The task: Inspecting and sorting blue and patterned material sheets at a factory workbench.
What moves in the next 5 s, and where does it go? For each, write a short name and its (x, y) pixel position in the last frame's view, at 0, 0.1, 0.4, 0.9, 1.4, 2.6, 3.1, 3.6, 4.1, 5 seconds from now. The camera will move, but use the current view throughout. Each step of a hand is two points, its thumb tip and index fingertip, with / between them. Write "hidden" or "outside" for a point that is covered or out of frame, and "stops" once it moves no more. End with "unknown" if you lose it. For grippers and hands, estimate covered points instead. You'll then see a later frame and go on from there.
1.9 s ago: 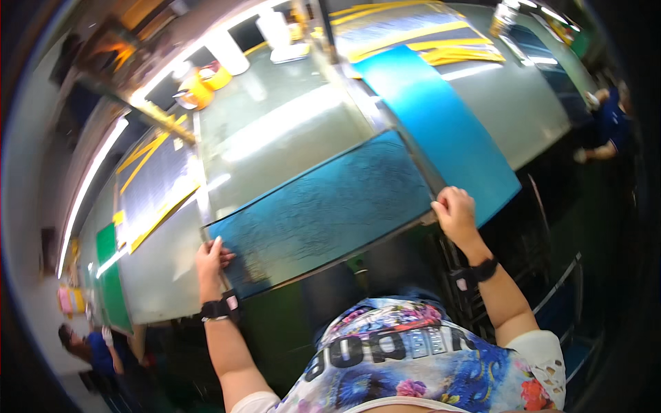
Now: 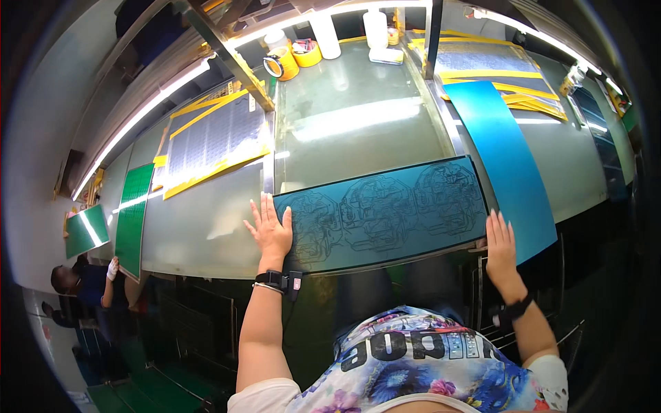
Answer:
clear film with round line patterns: (377, 215) (382, 220) (384, 222) (378, 226) (381, 241) hidden hidden hidden hidden hidden
blue rectangular sheet: (377, 217) (377, 217) (377, 217) (375, 227) (379, 241) hidden hidden hidden hidden hidden
blue rectangular sheet: (506, 160) (506, 160) (506, 160) (506, 160) (506, 160) (506, 160) (490, 170) (477, 199) (577, 306) (535, 307)
left hand: (289, 211)/(269, 195) (287, 212)/(268, 196) (270, 222)/(249, 209) (265, 271)/(273, 277) (272, 273)/(279, 275) (370, 238)/(364, 216) (361, 252)/(350, 220) (349, 247)/(341, 214) (345, 242)/(337, 210) unknown
right hand: (490, 232)/(490, 207) (491, 257)/(495, 232) (498, 258)/(499, 249) (476, 255)/(479, 266) (484, 264)/(475, 251) (560, 26)/(552, 26) (524, 243)/(521, 250) (499, 264)/(489, 274) (548, 323)/(549, 324) (510, 321)/(512, 323)

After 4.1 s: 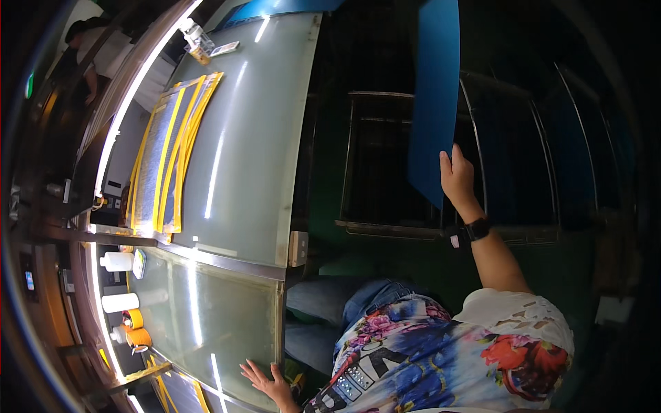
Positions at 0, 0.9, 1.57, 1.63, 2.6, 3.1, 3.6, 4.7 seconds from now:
blue rectangular sheet: (436, 98) (428, 145) (424, 148) (424, 148) hidden hidden hidden hidden
blue rectangular sheet: hidden hidden hidden hidden hidden (497, 150) (513, 152) (236, 154)
right hand: (442, 154)/(446, 150) (428, 195)/(433, 190) (425, 198)/(430, 193) (424, 198)/(430, 193) (473, 141)/(471, 144) (510, 171)/(513, 170) (533, 166)/(535, 168) (293, 178)/(299, 173)

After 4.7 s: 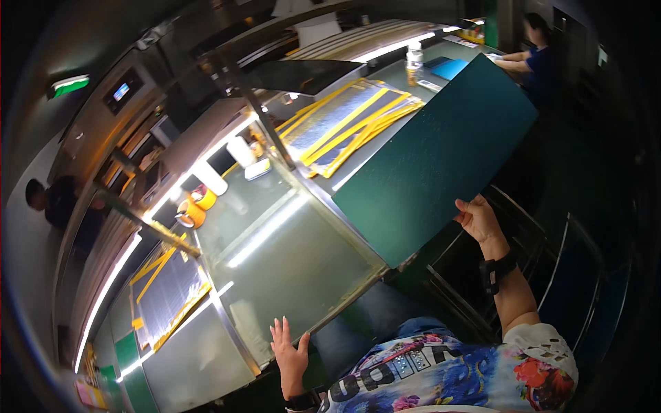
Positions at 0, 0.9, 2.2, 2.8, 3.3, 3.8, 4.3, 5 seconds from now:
blue rectangular sheet: (439, 160) (315, 293) (322, 295) (319, 291) stops
blue rectangular sheet: (299, 75) (299, 75) (398, 188) (405, 183) (391, 184) (389, 180) (389, 180) (392, 188)
clear film with dense circuit pattern: hidden hidden (398, 186) (405, 182) (391, 182) (388, 178) (389, 177) (378, 164)
left hand: (308, 336)/(284, 319) (317, 345)/(296, 335) (303, 359)/(298, 333) (304, 355)/(292, 332) (343, 265)/(329, 233) (390, 233)/(383, 205) (391, 220)/(385, 196) (383, 220)/(378, 210)
right hand: (460, 200)/(466, 199) (367, 307)/(348, 300) (463, 225)/(460, 225) (473, 202)/(469, 195) (446, 250)/(438, 234) (436, 246)/(437, 242) (440, 250)/(437, 241) (461, 173)/(463, 176)

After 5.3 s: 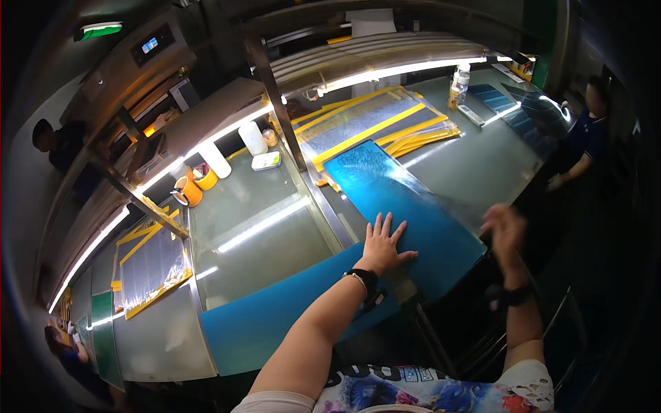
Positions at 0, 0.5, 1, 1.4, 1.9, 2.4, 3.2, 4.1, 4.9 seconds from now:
blue rectangular sheet: (289, 308) (289, 308) (289, 308) (289, 308) (289, 308) (289, 308) (289, 308) (289, 308) (294, 336)
clear film with dense circuit pattern: (403, 186) (356, 275) (301, 326) (297, 318) (298, 320) (294, 316) (296, 313) (300, 320) (296, 334)
left hand: (414, 255)/(403, 222) (284, 251)/(303, 237) (185, 344)/(200, 337) (194, 330)/(198, 329) (205, 324)/(203, 330) (211, 321)/(206, 311) (219, 322)/(205, 311) (218, 323)/(199, 314) (240, 383)/(222, 376)
right hand: (491, 216)/(487, 214) (482, 265)/(478, 260) (401, 317)/(401, 319) (401, 304)/(407, 304) (402, 300)/(407, 300) (409, 298)/(414, 299) (370, 262)/(366, 242) (409, 343)/(406, 317) (409, 303)/(382, 292)

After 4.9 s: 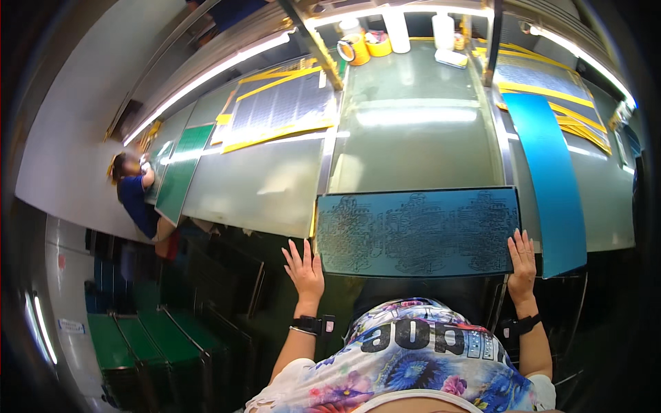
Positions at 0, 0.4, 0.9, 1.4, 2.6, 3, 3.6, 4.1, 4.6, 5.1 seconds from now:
blue rectangular sheet: (416, 233) (411, 235) (405, 227) (415, 212) (417, 207) stops
blue rectangular sheet: (549, 178) (549, 178) (549, 178) (549, 178) (542, 181) (540, 181) (540, 187) (539, 186) (544, 175) (544, 175)
clear film with dense circuit pattern: (416, 232) (410, 234) (405, 226) hidden hidden hidden hidden hidden hidden hidden
clear film with round line patterns: hidden hidden hidden hidden (549, 182) (549, 182) (571, 176) (617, 168) (497, 205) (425, 202)
left hand: (319, 257)/(305, 241) (302, 257)/(313, 265) (271, 232)/(277, 236) (379, 221)/(369, 189) (497, 203)/(507, 172) (511, 210)/(519, 182) (511, 204)/(519, 181) (523, 213)/(527, 182) (370, 134)/(405, 142) (303, 183)/(306, 187)
right hand: (520, 264)/(511, 238) (526, 257)/(514, 239) (529, 240)/(524, 234) (524, 189)/(530, 190) (512, 277)/(526, 262) (518, 269)/(526, 262) (585, 234)/(581, 237) unknown

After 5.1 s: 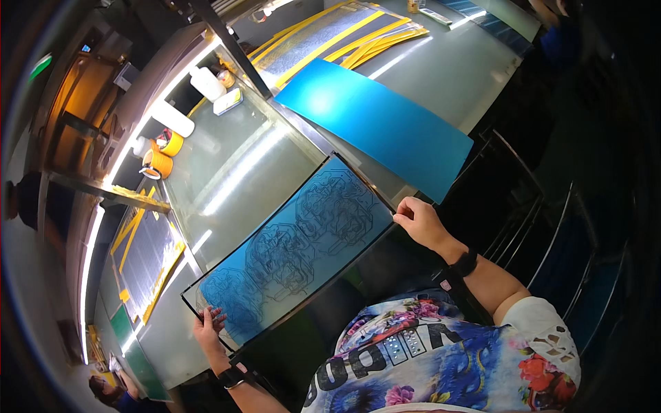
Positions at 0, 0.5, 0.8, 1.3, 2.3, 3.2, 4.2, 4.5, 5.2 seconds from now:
blue rectangular sheet: (289, 246) (289, 246) (289, 246) (289, 246) (289, 246) (289, 246) (302, 264) (306, 272) outside
clear film with round line patterns: (291, 248) (293, 247) (292, 255) (293, 255) (296, 251) (293, 253) (295, 271) (300, 278) outside
left hand: (204, 309)/(209, 308) (209, 304)/(214, 304) (216, 300)/(212, 303) (219, 294)/(207, 282) unknown
right hand: (397, 217)/(403, 215) (397, 215)/(405, 215) (402, 215)/(409, 215) (405, 212)/(412, 213) (354, 186)/(344, 159) (412, 237)/(404, 210) (409, 223)/(403, 220) (407, 229)/(392, 224) outside

